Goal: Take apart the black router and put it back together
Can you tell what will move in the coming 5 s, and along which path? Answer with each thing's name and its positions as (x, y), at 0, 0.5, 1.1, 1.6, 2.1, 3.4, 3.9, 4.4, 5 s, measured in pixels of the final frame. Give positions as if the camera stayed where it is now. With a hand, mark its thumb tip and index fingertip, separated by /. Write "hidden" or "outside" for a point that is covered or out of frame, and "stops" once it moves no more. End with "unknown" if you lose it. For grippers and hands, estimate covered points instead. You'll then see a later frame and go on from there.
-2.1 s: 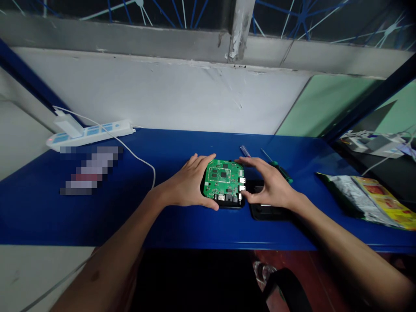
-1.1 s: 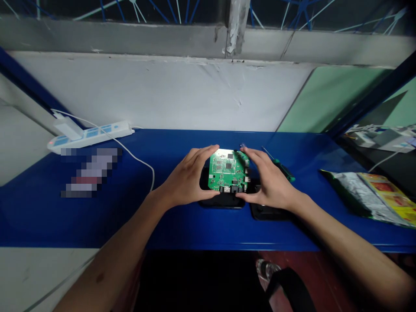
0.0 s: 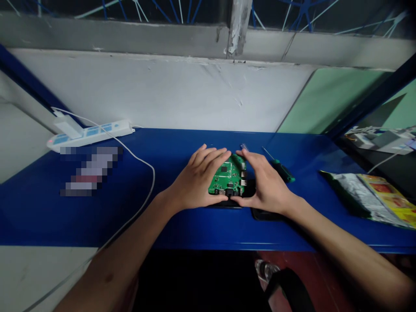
left hand: (226, 196)/(233, 153) (231, 202)/(228, 150) (234, 201)/(214, 138) (224, 190)/(218, 142) (222, 188)/(222, 148) (222, 189)/(223, 150) (227, 195)/(233, 152) (230, 198)/(225, 147) (230, 198)/(214, 142)
right hand: (232, 200)/(244, 150) (239, 222)/(255, 142) (235, 203)/(251, 141) (240, 194)/(256, 138) (241, 193)/(257, 138) (239, 194)/(256, 140) (235, 196)/(250, 145) (236, 210)/(252, 143) (236, 199)/(251, 141)

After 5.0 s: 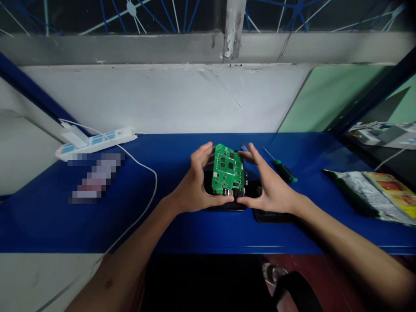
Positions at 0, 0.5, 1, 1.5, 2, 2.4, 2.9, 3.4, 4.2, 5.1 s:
green circuit board: (228, 171) (229, 171) (228, 173) (228, 174) (225, 182) (226, 182) (225, 187) (225, 188) (224, 189) (224, 193)
left hand: (231, 202)/(213, 146) (224, 193)/(216, 146) (224, 193)/(219, 150) (223, 197)/(216, 152) (221, 205)/(218, 162) (221, 205)/(222, 159) (217, 220)/(219, 159) (216, 216)/(221, 166) (216, 216)/(221, 170) (218, 220)/(216, 183)
right hand: (238, 202)/(250, 144) (241, 195)/(252, 142) (241, 196)/(250, 143) (246, 194)/(249, 145) (246, 194)/(240, 154) (246, 194)/(243, 150) (246, 198)/(242, 152) (246, 200)/(238, 157) (246, 201)/(238, 157) (243, 199)/(236, 160)

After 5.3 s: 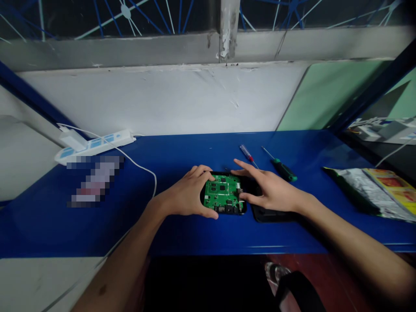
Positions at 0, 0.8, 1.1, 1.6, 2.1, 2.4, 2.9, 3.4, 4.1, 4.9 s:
green circuit board: (223, 193) (223, 207) stops
black router cover with white label and metal plate: (270, 209) (270, 209) (270, 209) (255, 193) (219, 176) (221, 176) (222, 175) (220, 176) (226, 175) (221, 179)
left hand: (217, 219)/(216, 184) (217, 221)/(212, 188) (217, 220)/(212, 187) (220, 190)/(212, 156) (224, 203)/(216, 150) (222, 199)/(219, 152) (221, 197)/(215, 152) (220, 197)/(216, 154) (226, 195)/(232, 157) (230, 217)/(213, 148)
right hand: (243, 198)/(234, 160) (291, 223)/(273, 170) (291, 227)/(273, 176) (272, 215)/(265, 152) (233, 199)/(231, 143) (232, 202)/(231, 148) (235, 202)/(236, 146) (234, 200)/(238, 144) (230, 201)/(240, 146) (228, 216)/(232, 148)

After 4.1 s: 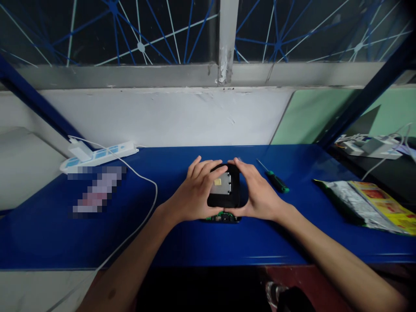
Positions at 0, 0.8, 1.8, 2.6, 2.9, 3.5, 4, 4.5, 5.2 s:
black router cover with white label and metal plate: (222, 185) (219, 189) (223, 186) (222, 187) (222, 187) (223, 197) (223, 200) stops
left hand: (223, 205)/(228, 169) (227, 226)/(211, 161) (222, 209)/(222, 166) (221, 209)/(219, 169) (221, 209)/(219, 170) (222, 223)/(222, 176) (222, 228)/(221, 182) (223, 230)/(222, 184) (220, 227)/(222, 183)
right hand: (227, 211)/(235, 159) (225, 226)/(228, 161) (232, 212)/(231, 160) (230, 213)/(232, 160) (230, 213)/(232, 159) (231, 225)/(227, 165) (231, 229)/(224, 171) (231, 230)/(223, 173) (233, 232)/(223, 174)

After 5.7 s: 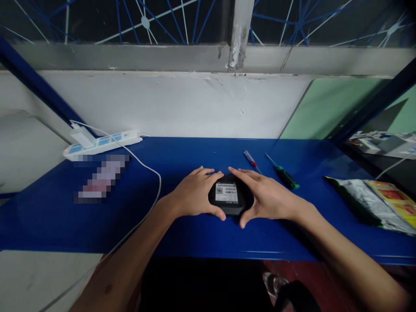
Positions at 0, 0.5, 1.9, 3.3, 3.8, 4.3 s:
black router cover with white label and metal plate: (228, 194) (228, 194) (227, 203) stops
screwdriver with clear and red handle: (252, 160) (252, 160) (264, 148) (239, 149) (260, 162) (256, 165)
left hand: (226, 222)/(226, 175) (226, 222)/(226, 176) (226, 230)/(225, 189) (229, 237)/(226, 190) (226, 236)/(225, 189) (226, 236)/(225, 189)
right hand: (240, 227)/(231, 168) (238, 222)/(230, 168) (262, 147)/(275, 128) (247, 146)/(253, 141) (268, 151)/(268, 144) (265, 153)/(264, 147)

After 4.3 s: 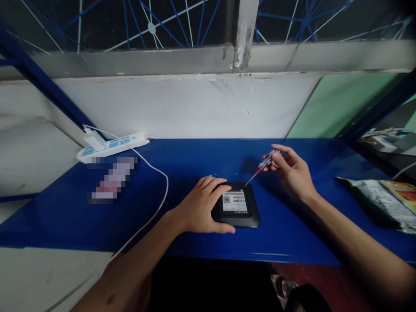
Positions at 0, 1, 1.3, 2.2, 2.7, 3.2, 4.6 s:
screwdriver with clear and red handle: (263, 166) (262, 162) (259, 163) (262, 174) (259, 180) (258, 179) (242, 182)
left hand: (234, 237)/(232, 190) (233, 236)/(233, 189) (234, 237)/(233, 190) (232, 228)/(231, 186) (233, 230)/(230, 186) (233, 227)/(230, 186) (208, 176)/(208, 167)
right hand: (273, 154)/(272, 148) (270, 154)/(275, 148) (267, 156)/(271, 151) (269, 156)/(267, 152) (263, 164)/(260, 159) (260, 163)/(257, 158) (253, 168)/(251, 163)

